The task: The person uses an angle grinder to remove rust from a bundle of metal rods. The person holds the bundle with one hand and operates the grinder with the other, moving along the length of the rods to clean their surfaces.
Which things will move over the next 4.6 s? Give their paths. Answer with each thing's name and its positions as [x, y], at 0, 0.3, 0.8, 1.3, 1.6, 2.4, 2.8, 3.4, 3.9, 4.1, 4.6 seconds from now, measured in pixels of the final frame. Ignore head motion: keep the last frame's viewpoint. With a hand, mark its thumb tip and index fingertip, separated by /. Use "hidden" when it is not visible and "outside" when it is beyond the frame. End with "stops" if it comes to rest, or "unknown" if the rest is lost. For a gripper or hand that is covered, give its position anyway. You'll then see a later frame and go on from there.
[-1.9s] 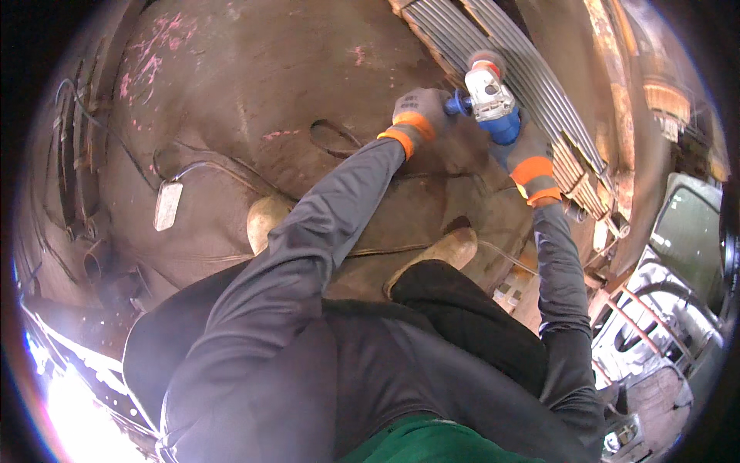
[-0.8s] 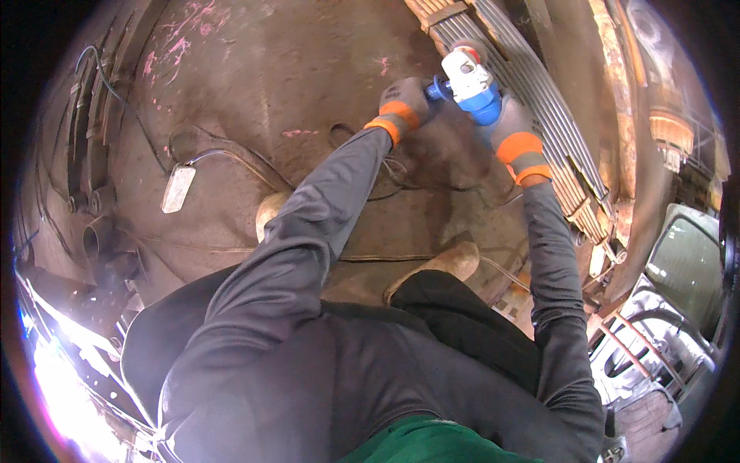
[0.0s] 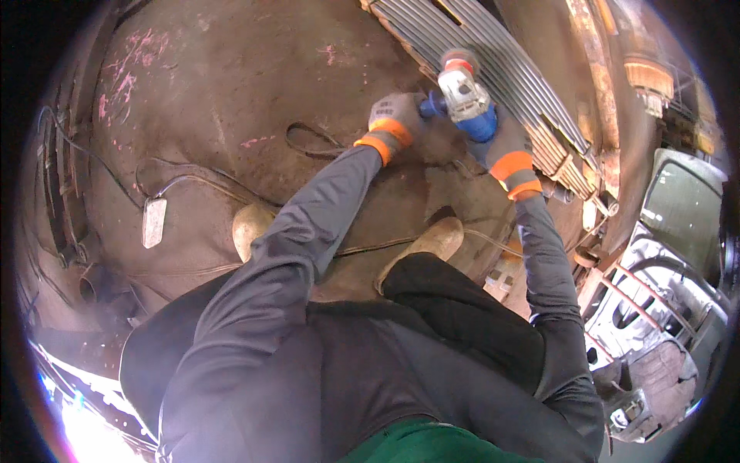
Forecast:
blue and silver angle grinder: [466, 100] [491, 131] [490, 153] [482, 126] [501, 142] [471, 116] [463, 116] [495, 151] [506, 161] [509, 163] [524, 170]
left hand: [431, 119]/[422, 113] [455, 145]/[448, 136] [460, 161]/[449, 151] [449, 138]/[431, 127] [469, 150]/[455, 139] [437, 130]/[421, 117] [433, 127]/[416, 114] [469, 156]/[448, 141] [478, 161]/[462, 148] [481, 167]/[466, 151] [492, 169]/[480, 153]
right hand: [466, 138]/[484, 103] [481, 165]/[504, 141] [479, 183]/[501, 160] [478, 162]/[495, 142] [491, 176]/[511, 151] [468, 155]/[484, 129] [464, 156]/[482, 135] [488, 188]/[510, 162] [494, 190]/[517, 173] stops

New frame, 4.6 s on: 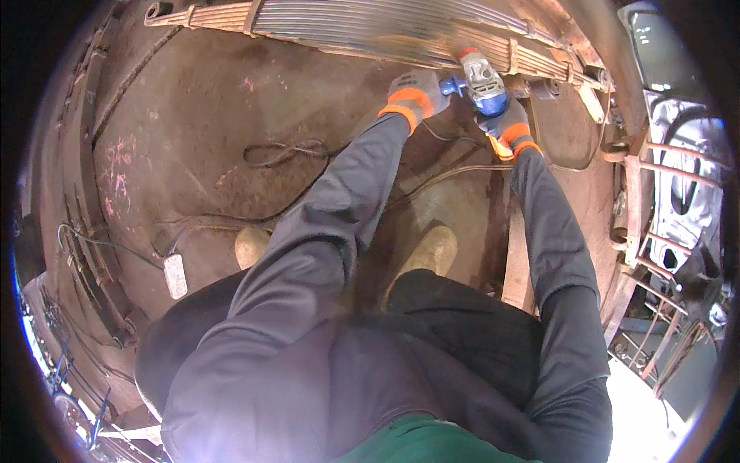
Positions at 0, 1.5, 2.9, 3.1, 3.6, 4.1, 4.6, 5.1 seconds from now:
blue and silver angle grinder: [482, 83] [396, 65] [376, 61] [418, 70] [462, 83] [461, 79] [418, 53] [427, 65]
left hand: [447, 98]/[429, 91] [372, 90]/[354, 88] [354, 83]/[339, 84] [397, 89]/[384, 87] [432, 97]/[414, 91] [430, 91]/[413, 83] [375, 47]/[357, 34] [411, 25]/[407, 20]
right hand: [474, 118]/[485, 89] [408, 99]/[420, 70] [401, 91]/[407, 69] [437, 104]/[442, 78] [467, 117]/[476, 89] [463, 112]/[475, 89] [409, 85]/[422, 77] [385, 64]/[398, 65]

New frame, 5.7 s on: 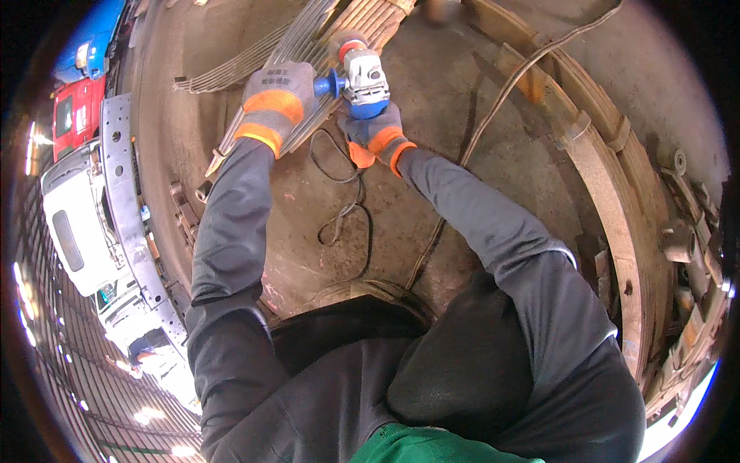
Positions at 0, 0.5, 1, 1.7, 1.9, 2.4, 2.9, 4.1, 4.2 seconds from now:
blue and silver angle grinder: [365, 81] [371, 76] [381, 67] [357, 87] [365, 80] [383, 65] [389, 49] [380, 50] [381, 49]
left hand: [299, 90]/[300, 87] [307, 83]/[308, 82] [315, 71]/[314, 64] [298, 104]/[295, 99] [304, 91]/[300, 89] [315, 64]/[317, 57] [324, 49]/[323, 42] [317, 57]/[317, 51] [316, 56]/[317, 49]
right hand: [335, 117]/[345, 101] [342, 112]/[351, 99] [349, 100]/[357, 91] [332, 124]/[339, 109] [339, 116]/[345, 102] [347, 100]/[356, 94] [359, 87]/[366, 76] [349, 88]/[360, 67] [349, 87]/[360, 66]

